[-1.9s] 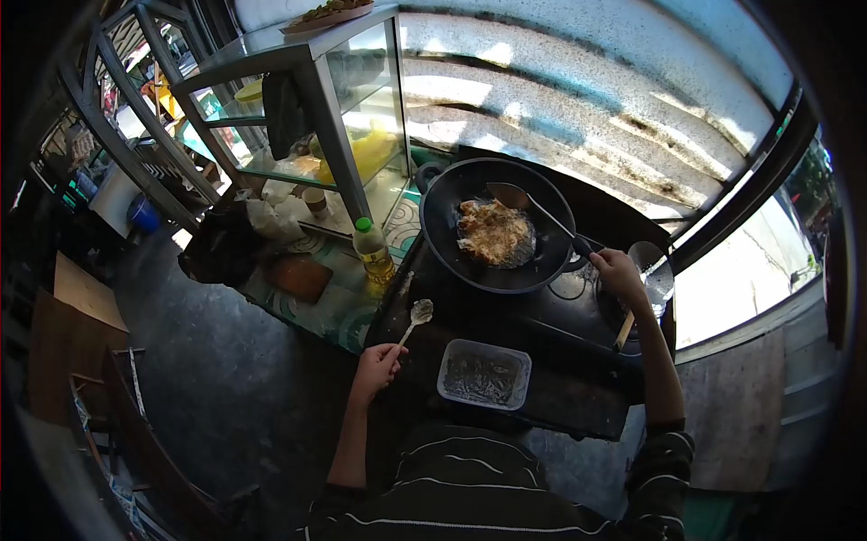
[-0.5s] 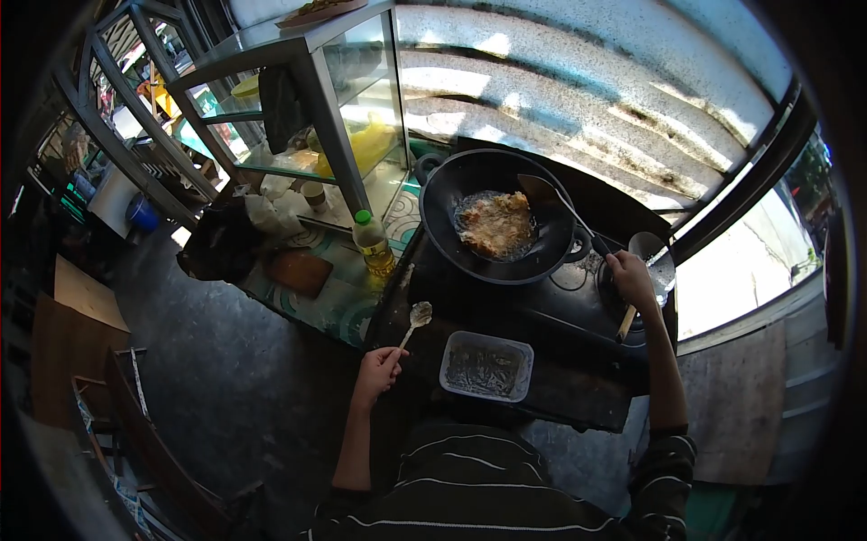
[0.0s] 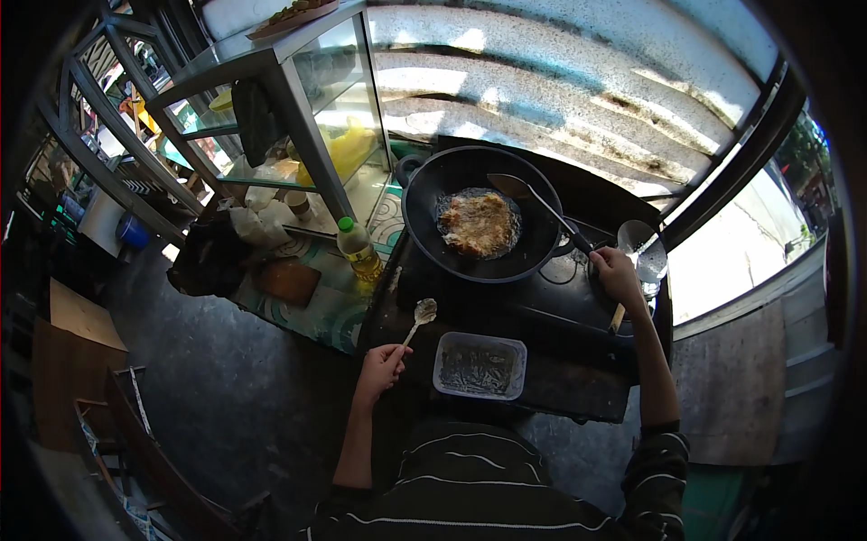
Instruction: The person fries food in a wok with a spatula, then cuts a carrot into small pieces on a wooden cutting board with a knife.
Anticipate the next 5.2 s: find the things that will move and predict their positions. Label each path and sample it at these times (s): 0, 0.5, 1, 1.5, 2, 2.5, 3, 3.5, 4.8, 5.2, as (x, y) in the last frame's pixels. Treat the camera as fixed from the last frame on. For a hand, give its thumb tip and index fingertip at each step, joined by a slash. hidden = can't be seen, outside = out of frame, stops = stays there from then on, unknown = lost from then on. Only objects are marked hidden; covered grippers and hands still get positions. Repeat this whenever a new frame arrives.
metal spatula with black handle: (545, 208) (571, 227) (649, 250) (645, 276) (643, 282) (668, 246) (498, 268) (515, 231) (525, 207) (556, 228)
pale batter spoon: (417, 323) (464, 331) (479, 341) (484, 369) (478, 377) (475, 375) (466, 370) (460, 369) (469, 373) (471, 374)
left hand: (403, 347)/(411, 354) (446, 351)/(452, 357) (461, 361)/(466, 369) (470, 387)/(471, 389) (471, 393)/(468, 378) (455, 391)/(454, 381) (447, 381)/(452, 371) (443, 377)/(451, 367) (451, 380)/(456, 371) (454, 379)/(458, 369)
right hand: (595, 254)/(597, 257) (612, 280)/(611, 284) (663, 318)/(647, 320) (656, 324)/(638, 320) (662, 348)/(641, 338) (666, 324)/(670, 303) (551, 327)/(547, 308) (553, 292)/(551, 270) (556, 274)/(557, 251) (571, 288)/(578, 269)

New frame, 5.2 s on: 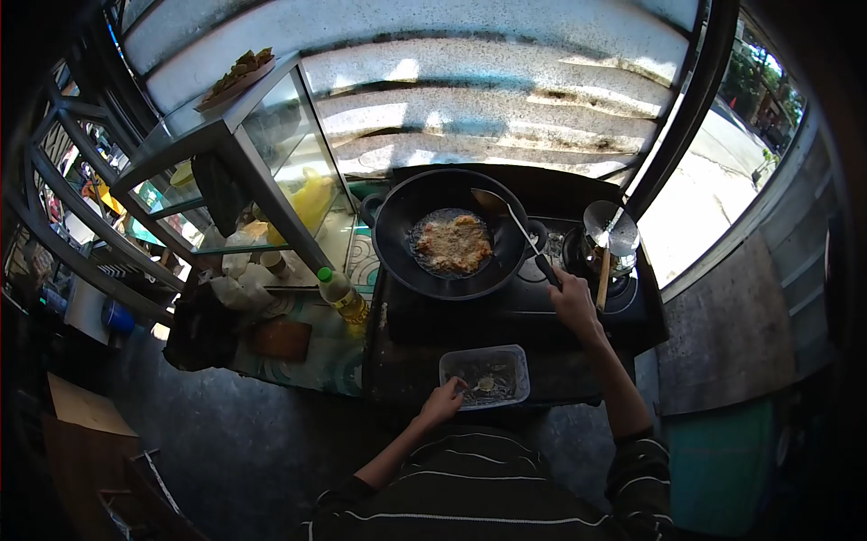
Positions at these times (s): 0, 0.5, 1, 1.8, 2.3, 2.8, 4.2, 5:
metal spatula with black handle: (522, 231) (619, 219) (615, 254) (617, 251) (612, 242) stops
pale batter spoon: (477, 387) (480, 389) (478, 386) (451, 400) (321, 386) (295, 362) hidden hidden
clear plastic container: (484, 377) (484, 377) (484, 377) (465, 386) (331, 364) (323, 349) (331, 348) (331, 348)
yellow plastic bag: (309, 200) (309, 200) (309, 200) (309, 200) (309, 200) (309, 200) (309, 200) (291, 211)
left hand: (462, 395)/(464, 386) (457, 395)/(454, 384) (446, 393)/(427, 380) (427, 401)/(425, 396) (318, 394)/(325, 391) (327, 383)/(318, 376) (180, 381)/(188, 380) (218, 293)/(226, 286)
right hand: (550, 284)/(552, 264) (644, 280)/(635, 286) (637, 294)/(626, 301) (646, 302)/(623, 301) (614, 367)/(600, 362) (436, 417)/(434, 412) (281, 222)/(294, 221) (269, 226)/(278, 227)

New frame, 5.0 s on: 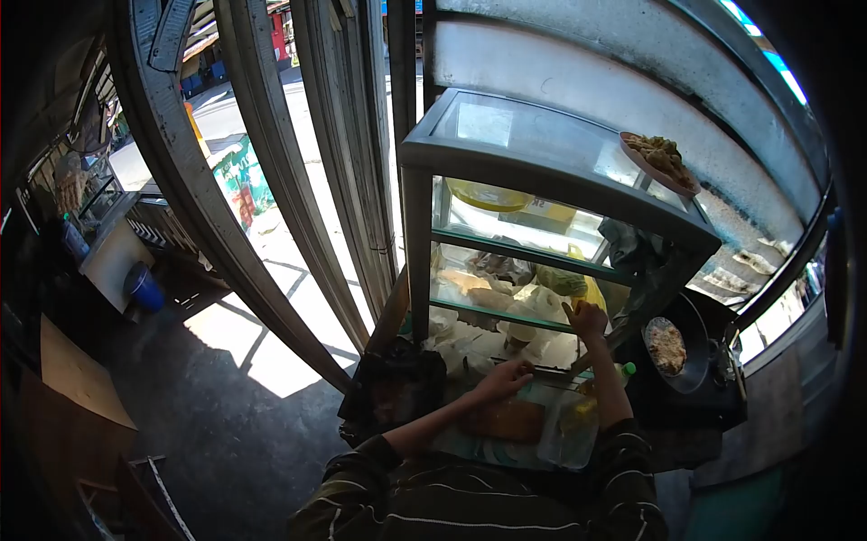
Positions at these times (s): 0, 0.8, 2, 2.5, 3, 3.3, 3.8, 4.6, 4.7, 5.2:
carrot: hidden hidden (600, 319) (434, 386) (428, 433) (468, 424) (501, 415) (483, 427) (483, 428) (473, 430)
kitchen knife: hidden hidden hidden (463, 394) (490, 403) (543, 432) (550, 428) (528, 424) (526, 424) (521, 431)
left hand: (530, 378)/(530, 369) (586, 332)/(585, 305) (581, 331)/(580, 308) (450, 380)/(448, 384) (431, 442)/(432, 430) (468, 430)/(470, 423) (481, 435)/(486, 423) (472, 439)/(457, 435) (471, 441)/(457, 436) (481, 439)/(483, 421)
right hand: (572, 306)/(581, 310) (587, 301)/(597, 304) (596, 359)/(596, 362) (485, 429)/(498, 416) (474, 425)/(488, 417) (536, 455)/(542, 453) (528, 454)/(536, 450) (520, 441)/(520, 448) (519, 438)/(520, 447) (514, 444)/(512, 452)

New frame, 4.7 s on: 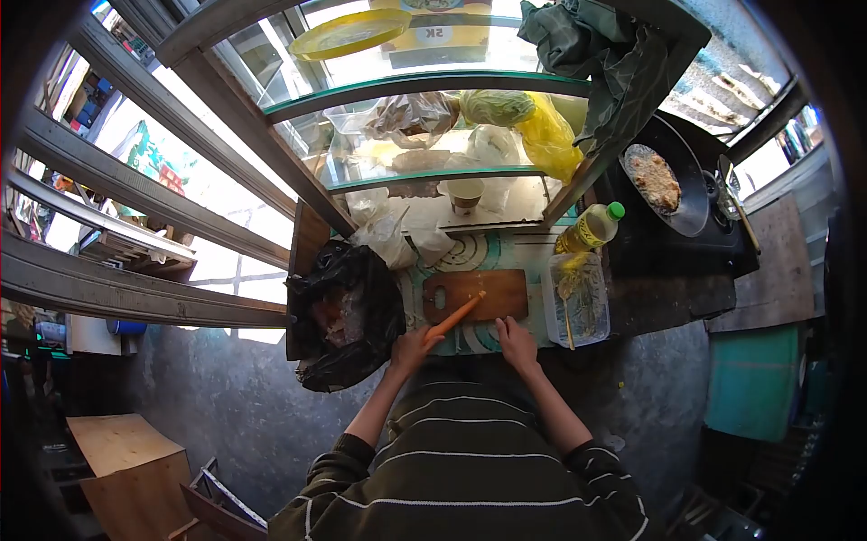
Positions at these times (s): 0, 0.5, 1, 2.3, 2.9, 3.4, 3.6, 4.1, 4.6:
carrot: (454, 318) (443, 323) (436, 320) (436, 319) (448, 302) (401, 338) (387, 348) (428, 303) (428, 299)
kitchen knife: (493, 312) (491, 320) (492, 317) (486, 301) (501, 300) (421, 294) (285, 324) (494, 301) (480, 315)
left hand: (444, 338)/(428, 335) (456, 331)/(451, 310) (468, 312)/(479, 296) (468, 313)/(479, 295) (457, 301)/(456, 280) (404, 332)/(402, 318) (393, 344)/(392, 344) (389, 294)/(400, 298) (453, 311)/(449, 305)
right hand: (500, 321)/(506, 329) (497, 328)/(499, 336) (504, 331)/(505, 342) (497, 319)/(500, 331) (498, 304)/(511, 294) (446, 298)/(454, 292) (345, 309)/(348, 297) (509, 319)/(508, 316) (499, 328)/(492, 343)

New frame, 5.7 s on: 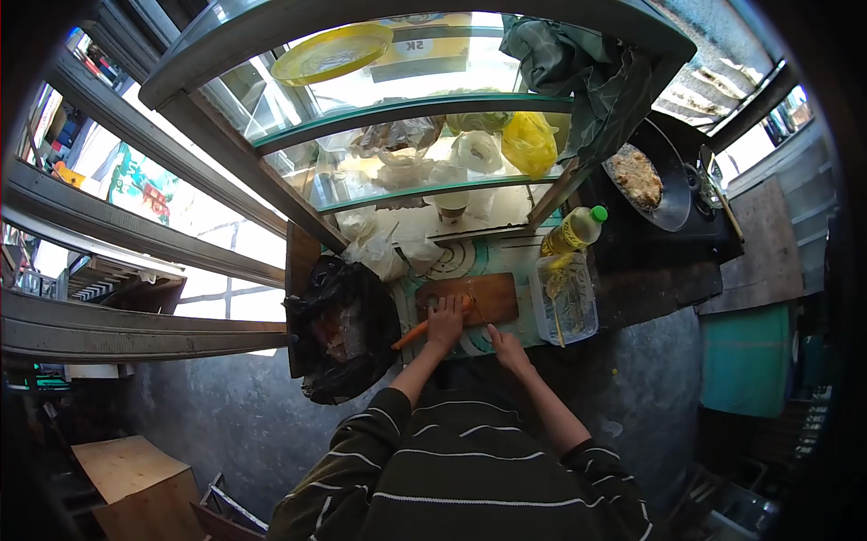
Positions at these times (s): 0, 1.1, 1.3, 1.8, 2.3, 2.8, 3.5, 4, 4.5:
carrot: (431, 322) (435, 323) (435, 323) (434, 322) (434, 321) (406, 327) (435, 330) (445, 310) (441, 309)
kitchen knife: (481, 314) (472, 304) (473, 303) (476, 313) (477, 313) (477, 290) (441, 316) (488, 315) (481, 310)
left hand: (466, 312)/(459, 296) (465, 313)/(461, 296) (465, 308)/(460, 292) (464, 320)/(463, 301) (466, 317)/(463, 299) (420, 330)/(400, 315) (410, 344)/(415, 335) (423, 328)/(416, 315) (464, 309)/(455, 295)
right hand: (491, 326)/(497, 345) (480, 310)/(491, 333) (478, 306)/(487, 328) (484, 328)/(491, 354) (484, 324)/(488, 344) (474, 309)/(487, 306) (436, 321)/(440, 318) (493, 327)/(495, 348) (490, 322)/(493, 339)

